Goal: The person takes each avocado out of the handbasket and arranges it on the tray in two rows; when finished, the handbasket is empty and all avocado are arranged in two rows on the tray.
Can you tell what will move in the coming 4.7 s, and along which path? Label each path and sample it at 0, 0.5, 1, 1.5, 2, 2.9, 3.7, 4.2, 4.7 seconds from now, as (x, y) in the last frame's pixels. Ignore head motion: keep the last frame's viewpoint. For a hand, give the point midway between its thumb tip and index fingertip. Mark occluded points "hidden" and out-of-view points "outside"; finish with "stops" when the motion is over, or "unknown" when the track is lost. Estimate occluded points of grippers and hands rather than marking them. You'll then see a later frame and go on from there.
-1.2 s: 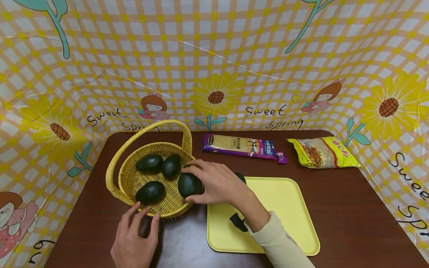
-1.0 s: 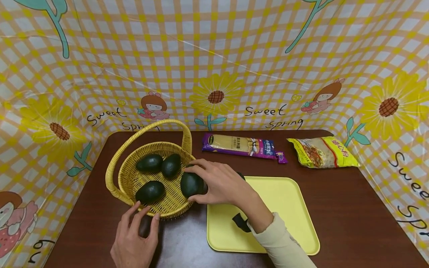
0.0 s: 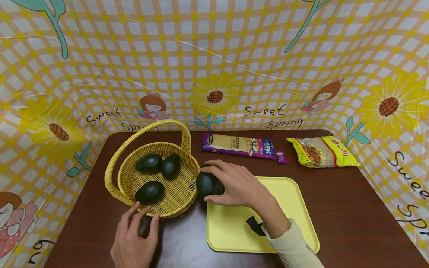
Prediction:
dark green avocado: (208, 185) (217, 185) (224, 183) (231, 182) (238, 181) (251, 179) (256, 180) (256, 183) (256, 186)
right hand: (215, 184) (224, 183) (230, 182) (238, 182) (245, 180) (259, 179) (263, 179) (263, 181) (263, 185)

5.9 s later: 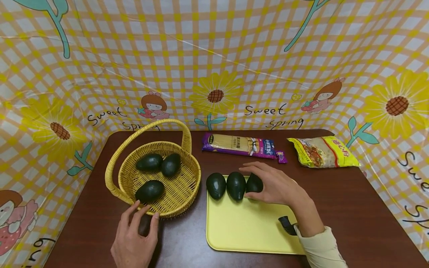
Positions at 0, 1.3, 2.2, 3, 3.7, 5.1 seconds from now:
right hand: (253, 183) (227, 180) (210, 180) (196, 177) (186, 171) (177, 167)

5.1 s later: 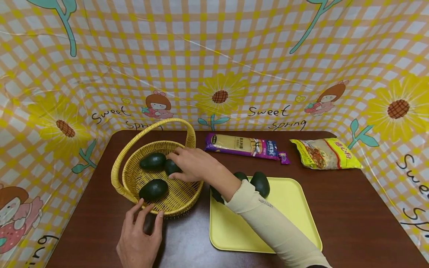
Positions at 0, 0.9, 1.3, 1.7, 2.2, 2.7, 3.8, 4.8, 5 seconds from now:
dark green avocado: (174, 166) (173, 165) (173, 165) (175, 167) (176, 171) (178, 173) (180, 174) (187, 180) (188, 183)
right hand: (181, 166) (182, 163) (182, 162) (181, 167) (185, 170) (186, 172) (188, 175) (194, 182) (195, 184)

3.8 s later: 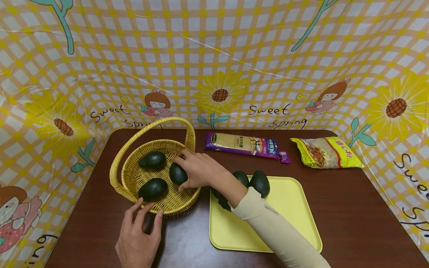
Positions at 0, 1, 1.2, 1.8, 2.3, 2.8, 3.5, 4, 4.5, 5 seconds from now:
dark green avocado: (180, 173) (187, 180) (188, 182) (193, 188) (198, 193) (204, 199) (213, 208) (218, 214) (220, 218) (220, 221)
right hand: (187, 175) (194, 181) (194, 183) (198, 188) (205, 193) (210, 199) (220, 208) (225, 215) (226, 219) (227, 224)

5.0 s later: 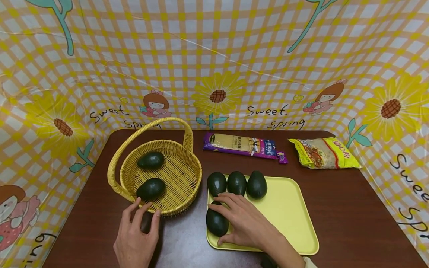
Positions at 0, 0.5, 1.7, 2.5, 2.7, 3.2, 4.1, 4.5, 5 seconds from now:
dark green avocado: (217, 220) (217, 222) hidden (233, 226) stops
right hand: (224, 223) (223, 225) (220, 223) (213, 213) (211, 210) (208, 204) (198, 193) (191, 190) (182, 189)

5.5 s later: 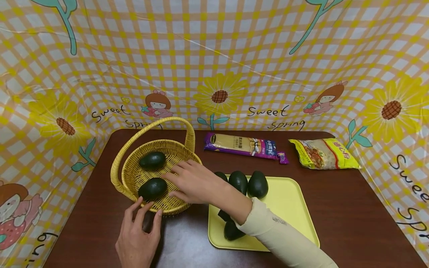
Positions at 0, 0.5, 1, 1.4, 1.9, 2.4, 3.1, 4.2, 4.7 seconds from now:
dark green avocado: (153, 189) (153, 189) (152, 190) (151, 190) (152, 190) (156, 192) (162, 193) (179, 179) (185, 182)
right hand: (177, 185) (171, 186) (167, 188) (167, 190) (167, 190) (168, 194) (173, 195) (187, 179) (193, 183)

